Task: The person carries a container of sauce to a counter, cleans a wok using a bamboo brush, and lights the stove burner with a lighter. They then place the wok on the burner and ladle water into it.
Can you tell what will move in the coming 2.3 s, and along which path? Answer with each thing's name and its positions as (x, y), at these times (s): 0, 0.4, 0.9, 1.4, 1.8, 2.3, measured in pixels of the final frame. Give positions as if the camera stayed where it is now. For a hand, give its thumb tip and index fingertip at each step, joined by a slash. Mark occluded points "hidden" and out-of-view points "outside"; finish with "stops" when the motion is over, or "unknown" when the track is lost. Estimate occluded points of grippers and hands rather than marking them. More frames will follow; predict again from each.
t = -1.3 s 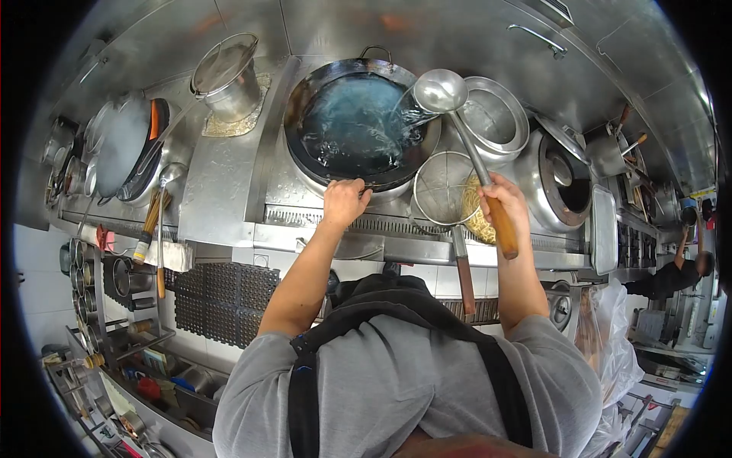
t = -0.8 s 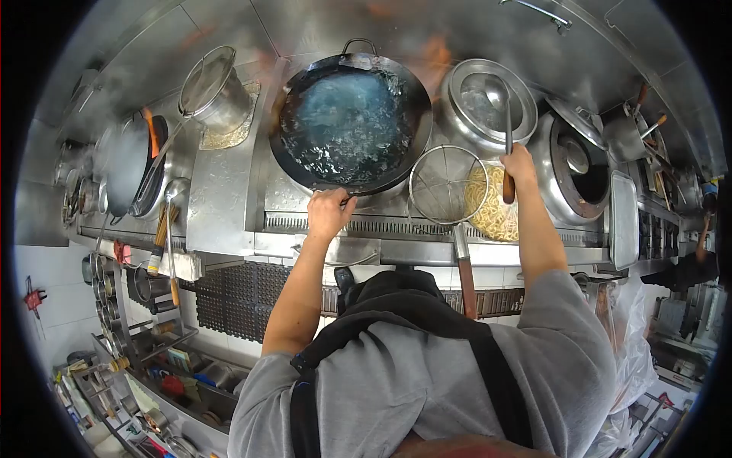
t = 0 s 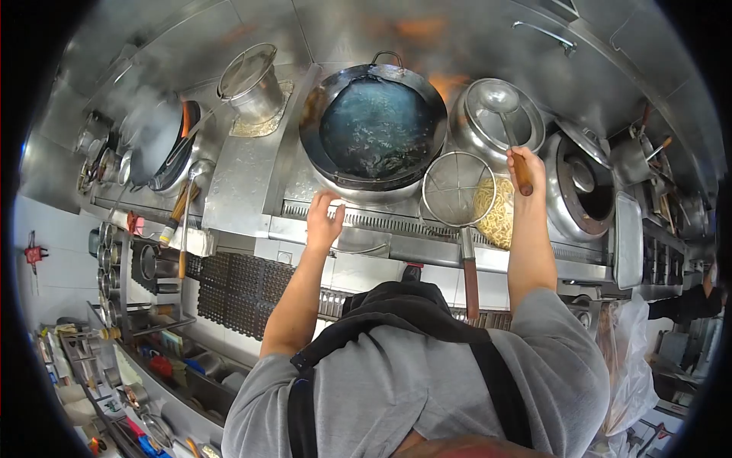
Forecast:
steel ladle with wooden handle: (508, 131) (446, 138) (513, 54) (598, 130) (589, 151) (508, 147)
chrome swivel faucet spout: (542, 31) (542, 31) (542, 31) (577, 58) (583, 67) hidden
left hand: (343, 205)/(338, 199) (301, 353)/(298, 353) (319, 339)/(318, 340) (340, 303)/(336, 298) (342, 289)/(340, 285) (329, 327)/(327, 327)
right hand: (518, 147)/(513, 149) (471, 161)/(467, 164) (536, 108)/(532, 86) (610, 200)/(613, 170) (573, 199)/(584, 180) (526, 172)/(525, 160)

